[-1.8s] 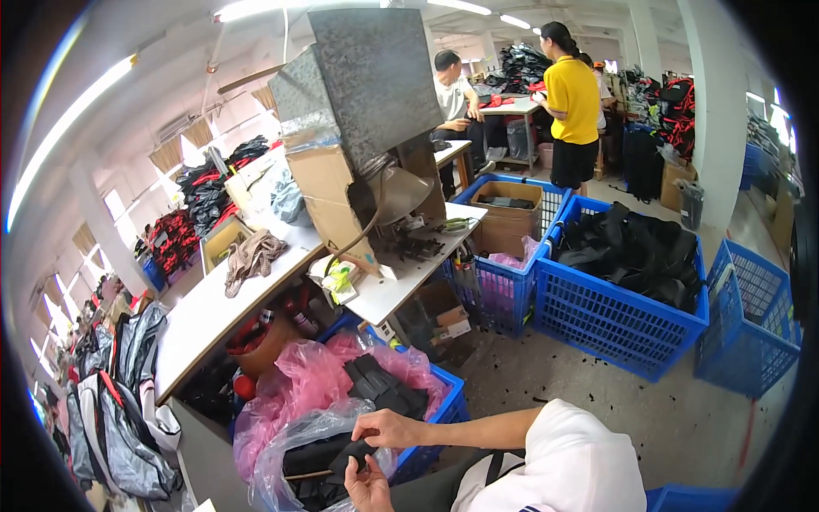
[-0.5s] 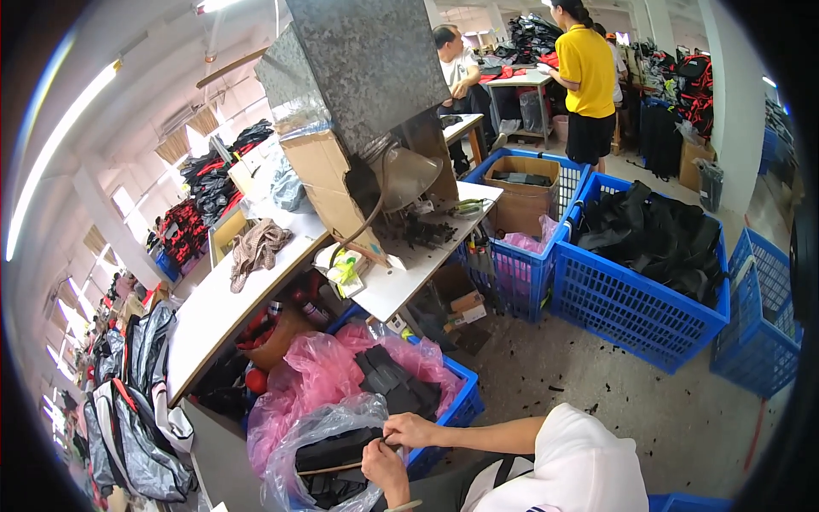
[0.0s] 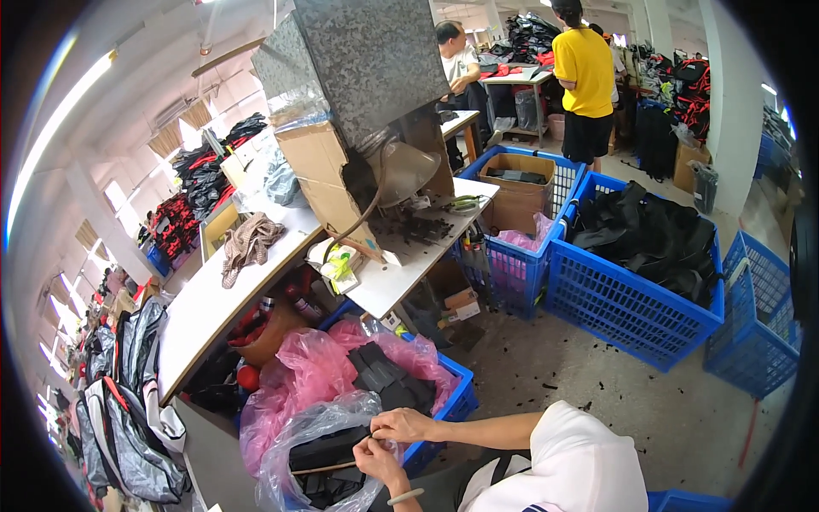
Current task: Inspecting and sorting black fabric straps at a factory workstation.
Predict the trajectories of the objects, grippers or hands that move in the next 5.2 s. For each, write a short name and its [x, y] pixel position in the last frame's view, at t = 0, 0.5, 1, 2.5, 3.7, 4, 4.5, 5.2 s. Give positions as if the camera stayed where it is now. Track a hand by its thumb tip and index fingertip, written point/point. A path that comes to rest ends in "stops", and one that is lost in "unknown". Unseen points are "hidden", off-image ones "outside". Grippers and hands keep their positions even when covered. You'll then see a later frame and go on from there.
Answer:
small black fabric strap: [370, 435] [375, 422] [348, 441] [347, 465] [357, 449] stops
left hand: [373, 438]/[376, 439] [371, 428]/[376, 422] [343, 446]/[350, 453] [344, 470]/[343, 461] [355, 454]/[354, 447] [351, 452]/[353, 449] [357, 455]/[355, 451] [336, 468]/[344, 462]
right hand: [378, 435]/[383, 431] [383, 416]/[377, 404] [358, 443]/[345, 432] [350, 461]/[343, 456] [358, 447]/[357, 441] [355, 451]/[354, 444] [362, 449]/[363, 442] [369, 440]/[372, 440]

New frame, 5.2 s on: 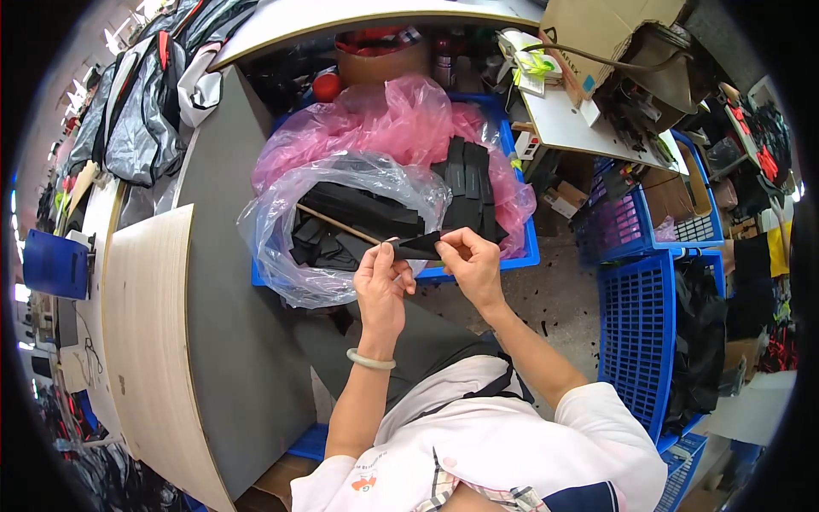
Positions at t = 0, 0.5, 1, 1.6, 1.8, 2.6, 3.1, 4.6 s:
small black fabric strap: [417, 246] [419, 242] [433, 233] [421, 235] [415, 237] [417, 259] [408, 272] outside
left hand: [384, 247]/[396, 245] [397, 244]/[400, 247] [414, 246]/[413, 244] [390, 222]/[401, 223] [372, 205]/[387, 219] [408, 228]/[413, 253] [386, 228]/[399, 255] [330, 370]/[332, 365]
right hand: [444, 245]/[446, 247] [439, 237]/[442, 234] [449, 227]/[456, 225] [434, 243]/[431, 238] [417, 264]/[416, 259] [407, 266]/[387, 271] [405, 285]/[411, 300] [686, 6]/[679, 36]

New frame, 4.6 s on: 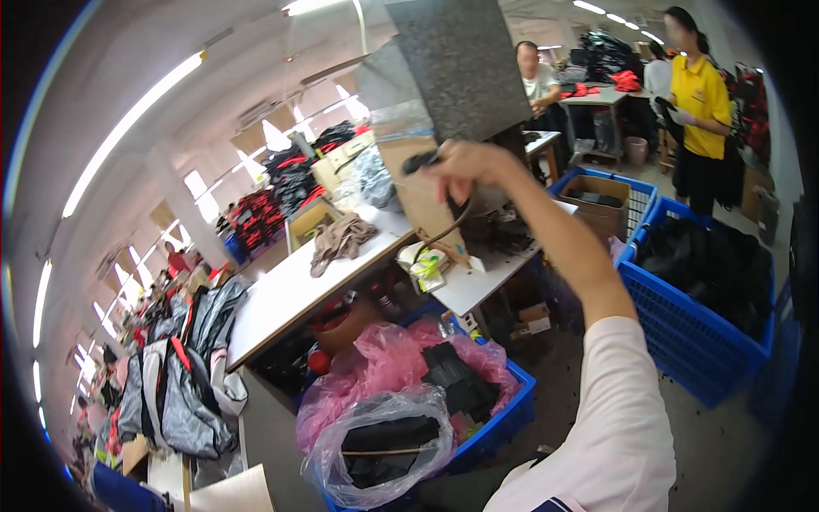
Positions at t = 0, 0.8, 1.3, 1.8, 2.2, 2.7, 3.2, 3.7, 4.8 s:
small black fabric strap: [420, 161] [452, 448] [440, 446] [409, 442] [378, 417] [445, 342] hidden hidden hidden
left hand: outside [423, 424]/[429, 423] [428, 435]/[432, 428] [388, 421]/[401, 435] [358, 396]/[370, 409] [451, 312]/[444, 325] [591, 233]/[584, 239] [595, 223]/[590, 227] [612, 185]/[614, 189]
right hand: [424, 164]/[446, 181] [461, 456]/[472, 451] [440, 447]/[466, 483] [406, 451]/[440, 463] [367, 424]/[381, 429] [612, 215]/[592, 176] [636, 22]/[638, 5] [642, 39]/[645, 27] [641, 55]/[634, 54]

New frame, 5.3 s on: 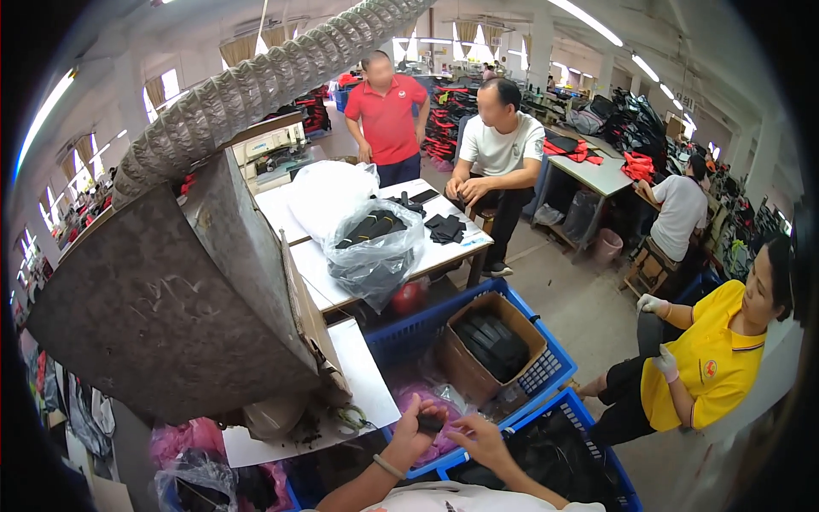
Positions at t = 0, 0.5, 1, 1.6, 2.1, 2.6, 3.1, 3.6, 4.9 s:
small black fabric strap: [430, 424] [438, 420] [447, 395] [472, 385] [482, 389] [474, 389] [474, 385] [479, 374] [519, 388]
left hand: [415, 396]/[428, 405] [427, 393]/[434, 405] [471, 395]/[476, 394] [475, 364]/[479, 387] [483, 366]/[484, 383] [481, 370]/[484, 380] [498, 388]/[491, 405] [501, 380]/[498, 409] [533, 383]/[528, 398]
right hand: [454, 435]/[457, 428] [441, 428]/[441, 422] [457, 411]/[436, 429] [470, 395]/[467, 400] [485, 398]/[481, 394] [482, 401]/[478, 404] [488, 406]/[479, 408] [489, 407]/[476, 410] [523, 411]/[519, 405]

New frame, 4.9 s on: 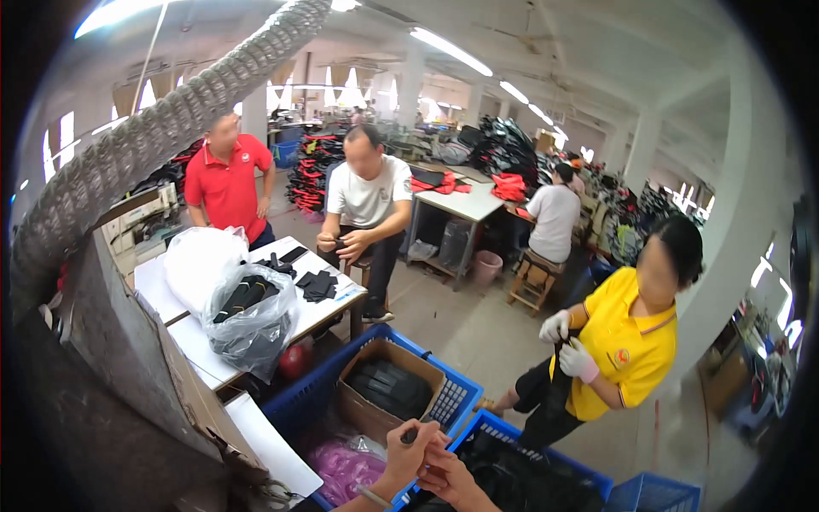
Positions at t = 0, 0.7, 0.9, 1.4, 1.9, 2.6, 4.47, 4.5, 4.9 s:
small black fabric strap: [411, 435] [366, 429] [304, 436] [316, 503] [329, 500] [367, 479] [391, 457] [394, 454] [369, 460]
left hand: [422, 427]/[423, 441] [389, 417]/[394, 434] [320, 418]/[338, 429] [304, 479]/[321, 492] [318, 476]/[327, 494] [355, 455]/[367, 477] [375, 431]/[403, 442] [377, 430]/[402, 445] [352, 431]/[366, 455]
right hand: [426, 454]/[419, 450] [412, 457]/[387, 441] [370, 404]/[354, 391] [211, 273]/[197, 244] [387, 163]/[428, 138] [586, 202]/[603, 186] [398, 453]/[394, 456] [402, 448]/[397, 453] [553, 217]/[575, 207]

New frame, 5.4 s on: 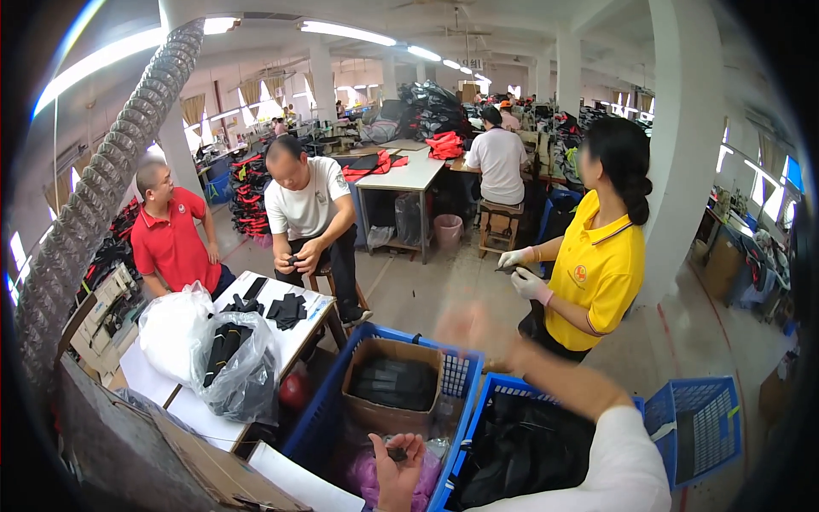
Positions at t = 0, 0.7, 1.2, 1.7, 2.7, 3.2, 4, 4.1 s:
small black fabric strap: [397, 454] [397, 441] [417, 442] [415, 446] [411, 447] [398, 447] [399, 457] [400, 456]
left hand: [371, 435]/[399, 444] [389, 424]/[420, 425] [392, 424]/[429, 425] [398, 428]/[416, 432] [391, 428]/[413, 431] [381, 427]/[395, 428] [382, 436]/[389, 438] [390, 434]/[394, 435]
right hand: [446, 341]/[446, 339] [417, 449]/[417, 443] [425, 436]/[421, 439] [423, 446]/[423, 440] [431, 433]/[427, 423] [456, 347]/[455, 342] [427, 470]/[409, 461] [426, 478]/[407, 465]

